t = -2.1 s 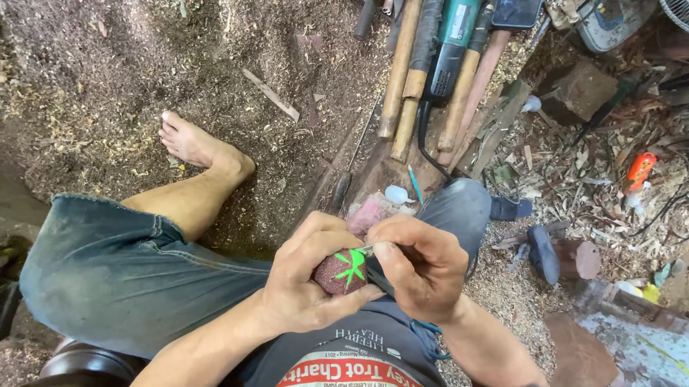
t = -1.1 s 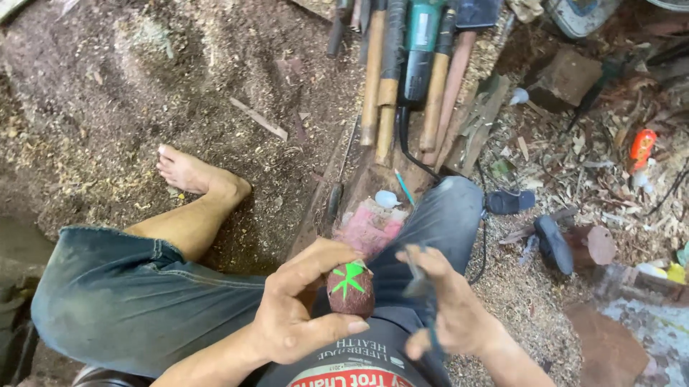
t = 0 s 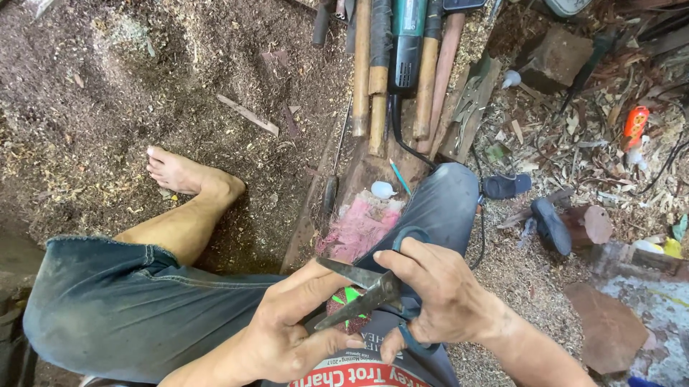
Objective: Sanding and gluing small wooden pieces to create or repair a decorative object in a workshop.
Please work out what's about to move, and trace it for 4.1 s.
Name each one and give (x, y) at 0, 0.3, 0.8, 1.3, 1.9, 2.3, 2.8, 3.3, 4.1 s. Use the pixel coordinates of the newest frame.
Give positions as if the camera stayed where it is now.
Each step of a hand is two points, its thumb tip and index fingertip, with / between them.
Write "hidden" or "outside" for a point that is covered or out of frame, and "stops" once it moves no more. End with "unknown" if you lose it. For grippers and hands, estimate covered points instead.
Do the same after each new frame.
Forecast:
sanding drum with green end: (349, 306) (351, 315) (342, 297) (360, 301) (358, 300) (349, 286) (337, 270) (338, 257) (310, 255)
blue-handled scissors: (383, 291) (393, 293) (427, 279) (399, 290) stops
left hand: (358, 345)/(359, 277) (358, 348)/(362, 288) (351, 333)/(345, 266) (336, 311)/(351, 294) (344, 309)/(363, 277) (337, 303)/(352, 266) (324, 297)/(342, 249) (338, 274)/(346, 228) (303, 272)/(301, 238)
right hand: (381, 363)/(381, 256) (386, 341)/(397, 260) (422, 315)/(430, 262) (396, 307)/(343, 241) (374, 309)/(339, 257) (362, 293)/(337, 243) (350, 279)/(337, 219) (385, 259)/(381, 242) (442, 177)/(438, 156)

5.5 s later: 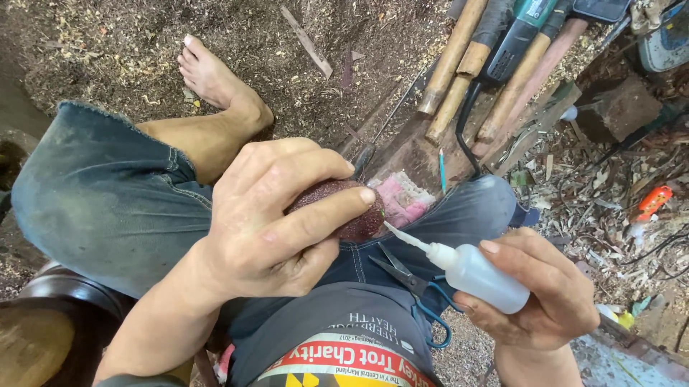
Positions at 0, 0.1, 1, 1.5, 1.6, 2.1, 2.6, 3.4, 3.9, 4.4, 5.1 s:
sanding drum with green end: (339, 211) (339, 210) (331, 218) (394, 170) (407, 164) hidden hidden hidden (422, 273) (427, 273) (423, 293)
blue-handled scissors: (416, 285) (416, 285) (416, 285) (416, 285) (416, 285) (416, 285) (421, 283) (432, 291) (472, 307) stops
white glue bottle with nozzle: (482, 277) (483, 279) (447, 181) (444, 172) (442, 174) stops
left hand: (327, 229)/(362, 191) (326, 229)/(362, 190) (340, 236)/(333, 181) (399, 185)/(393, 148) (403, 180)/(405, 149) (404, 182)/(419, 161) (405, 179)/(417, 160) (418, 179)/(432, 159) (383, 282)/(420, 243) (384, 295)/(429, 228) (384, 296)/(430, 248)
right hand: (453, 290)/(497, 242) (454, 289)/(496, 244) (434, 192)/(461, 163) (434, 179)/(448, 162) (434, 183)/(451, 163) (454, 198)/(495, 174) (423, 294)/(436, 278) (429, 312)/(442, 294) (424, 316)/(441, 234) (389, 285)/(460, 265) (377, 285)/(443, 255)

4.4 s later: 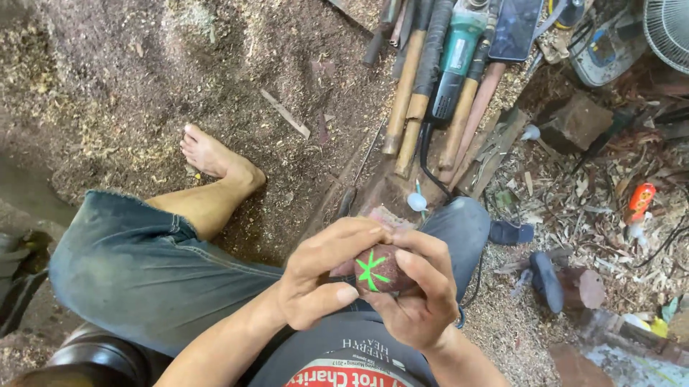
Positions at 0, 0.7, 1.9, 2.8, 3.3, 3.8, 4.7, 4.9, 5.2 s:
sanding drum with green end: (381, 269) (382, 288) (369, 257) (361, 260) (361, 265) (371, 272) (373, 269) (377, 269) (363, 247)
left hand: (347, 292)/(376, 231) (348, 292)/(379, 247) (367, 267)/(366, 233) (364, 260)/(366, 229) (357, 273)/(365, 237) (355, 291)/(371, 260) (368, 285)/(372, 246) (364, 291)/(372, 246) (369, 274)/(362, 221)
right hand: (357, 287)/(404, 257) (351, 292)/(394, 253) (394, 275)/(377, 236) (388, 269)/(380, 239) (375, 289)/(374, 240) (365, 291)/(384, 243) (376, 295)/(380, 244) (381, 294)/(384, 242) (396, 293)/(414, 205)

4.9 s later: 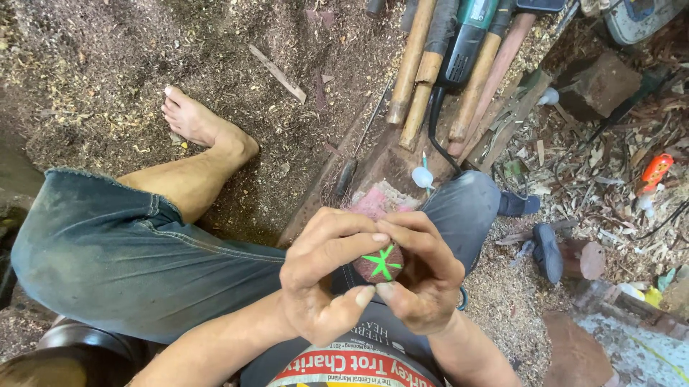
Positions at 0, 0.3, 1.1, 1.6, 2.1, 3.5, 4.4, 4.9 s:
sanding drum with green end: (378, 261) (363, 239) (326, 238) (319, 225) (325, 224) (346, 247) (356, 245) hidden
white glue bottle with nozzle: (422, 176) (422, 176) (422, 181) (447, 244) (461, 274) (484, 313) (427, 182) (455, 172)
left hand: (364, 286)/(374, 239) (370, 268)/(363, 210) (347, 246)/(326, 200) (344, 248)/(320, 188) (345, 249)/(326, 189) (357, 272)/(354, 224) (363, 267)/(350, 223) (381, 205)/(379, 170)
right hand: (382, 287)/(387, 230) (399, 289)/(421, 191) (416, 194)/(423, 171) (433, 256)/(464, 228) (444, 302)/(479, 248) (464, 333)/(495, 276) (419, 195)/(435, 168) (447, 177)/(464, 159)

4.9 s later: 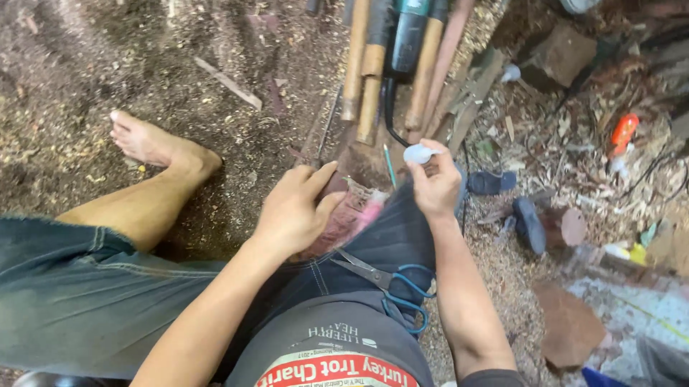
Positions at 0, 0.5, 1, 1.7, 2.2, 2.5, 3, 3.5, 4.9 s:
blue-handled scissors: (383, 281) (383, 281) (383, 281) (368, 259) (361, 248) (371, 254) (448, 215) outside outside
white glue bottle with nozzle: (418, 155) (450, 150) (452, 24) outside outside outside stops
teal angle grinder: (409, 29) (409, 29) (409, 29) (409, 29) (409, 29) (409, 29) (409, 29) (409, 29) (375, 24)
left hand: (342, 197)/(335, 163) (378, 176)/(375, 167) (375, 185)/(373, 175) (156, 123)/(158, 125) (377, 172)/(368, 166) (369, 174)/(369, 163) (375, 180)/(375, 174) unknown
right hand: (410, 160)/(424, 141) (444, 156)/(464, 137) (439, 30)/outside outside (375, 278)/(381, 264) (391, 287)/(388, 252) (436, 234)/(430, 189) outside (460, 246)/(476, 233)

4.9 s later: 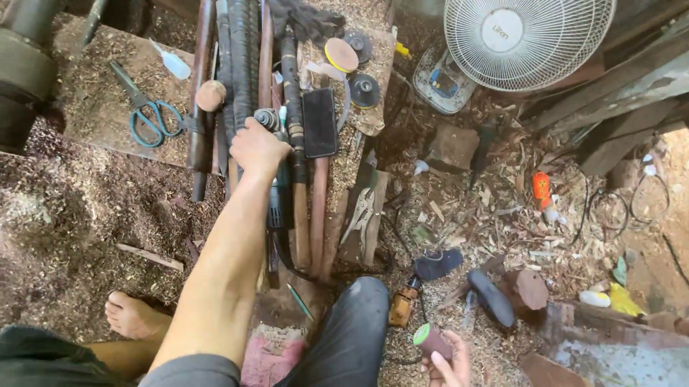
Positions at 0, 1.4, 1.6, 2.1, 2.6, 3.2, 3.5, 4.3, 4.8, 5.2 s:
sanding drum with green end: (434, 343) outside outside outside outside outside outside outside outside outside
teal angle grinder: (277, 177) outside outside outside outside outside outside outside outside outside
left hand: (287, 145)/(251, 128) outside/(376, 373) outside/(395, 378) outside/(399, 368) outside/(402, 364) outside/(404, 365) stops
right hand: (435, 355)/(448, 333) outside outside outside outside outside outside outside outside outside

